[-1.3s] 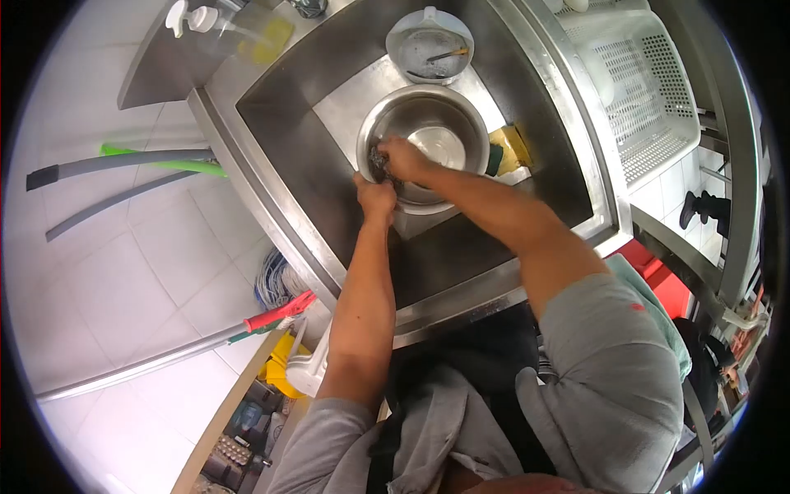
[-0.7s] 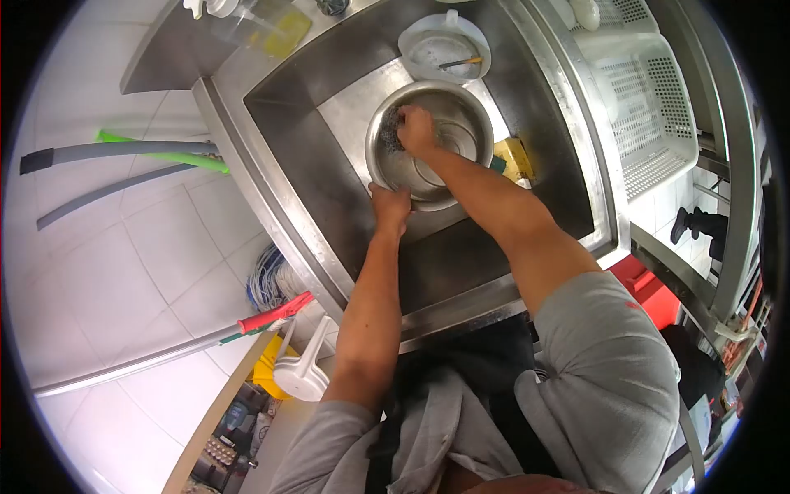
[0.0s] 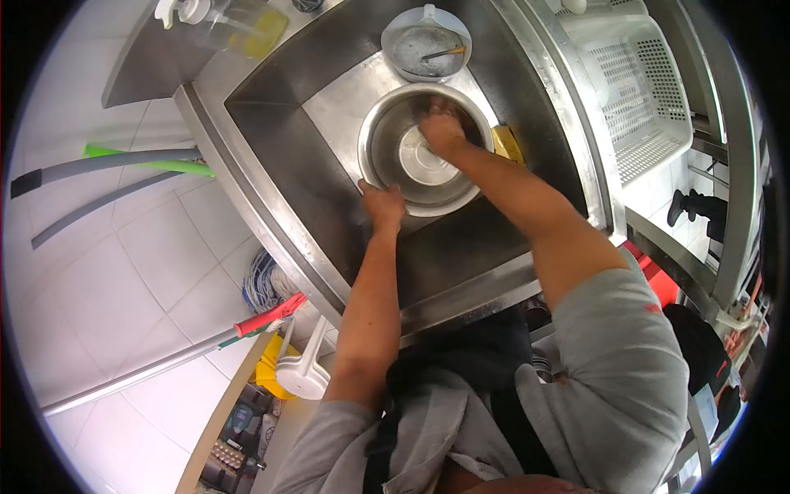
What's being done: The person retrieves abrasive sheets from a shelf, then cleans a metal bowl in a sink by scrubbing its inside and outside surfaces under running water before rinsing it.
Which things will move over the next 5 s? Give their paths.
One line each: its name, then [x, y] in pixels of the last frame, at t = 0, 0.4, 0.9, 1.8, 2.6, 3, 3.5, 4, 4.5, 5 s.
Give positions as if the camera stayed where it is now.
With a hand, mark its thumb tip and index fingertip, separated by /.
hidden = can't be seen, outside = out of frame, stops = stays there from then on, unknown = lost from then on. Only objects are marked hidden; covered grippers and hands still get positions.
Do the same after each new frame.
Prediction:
stainless steel bowl: [425, 149] [427, 144] [425, 147] [401, 140] [386, 149] [348, 146] [379, 132] [355, 144] [330, 140] [363, 138]
steel wool scrubber: [437, 111] [364, 149] [396, 165] [386, 176] [464, 228] [464, 228] [464, 228] [464, 228] hidden hidden
chrome faucet handle: [307, 4] [307, 4] [307, 4] [307, 4] [307, 4] [307, 4] [307, 4] [307, 4] [307, 4] outside
left hand: [392, 186]/[367, 181] [395, 183]/[373, 179] [380, 176]/[371, 179] [370, 182]/[352, 174] [334, 191]/[312, 181] [289, 184]/[279, 174] [278, 166]/[290, 158] [281, 145]/[301, 138] [412, 122]/[392, 104] [380, 82]/[365, 72]
right hand: [431, 145]/[428, 128] [364, 144]/[366, 140] [405, 173]/[400, 160] [390, 177]/[380, 172] [325, 73]/[294, 80] [443, 218]/[422, 204] [463, 89]/[448, 96] [475, 105]/[462, 100] [297, 43]/[294, 54] [278, 44]/[280, 34]

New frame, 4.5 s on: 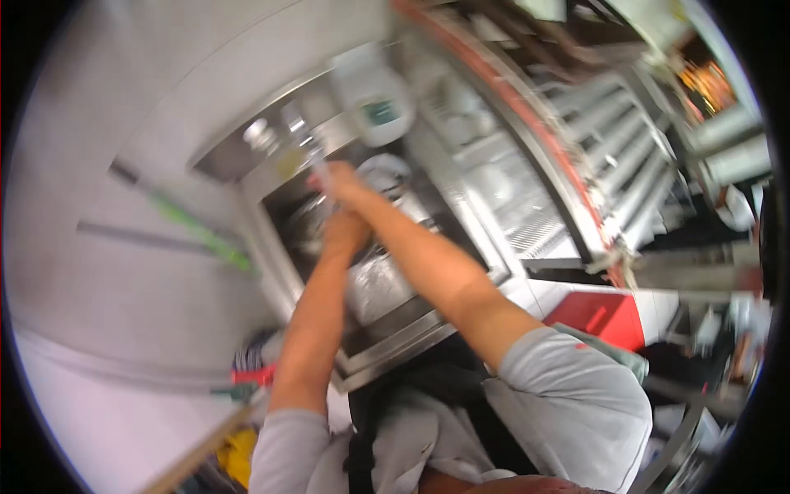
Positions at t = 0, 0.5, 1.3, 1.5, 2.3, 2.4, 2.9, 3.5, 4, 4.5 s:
stainless steel bowl: [326, 230] [343, 230] [382, 259] [401, 253] [349, 299] [344, 307] [382, 367] [424, 379] [420, 352] [422, 302]
left hand: [369, 220]/[360, 213] [353, 200]/[346, 194] [313, 261]/[331, 259] [340, 257]/[354, 255] [273, 290]/[297, 284] [269, 295]/[294, 289] [349, 359]/[346, 347] [423, 389]/[403, 364] [410, 356]/[398, 327] [360, 282]/[385, 265]
right hand: [313, 174]/[310, 180] [300, 172]/[300, 165] [431, 322]/[444, 307] [438, 345]/[447, 332] [387, 466]/[388, 465] [380, 468]/[381, 466] [384, 471]/[384, 471] [356, 478]/[361, 477] stops

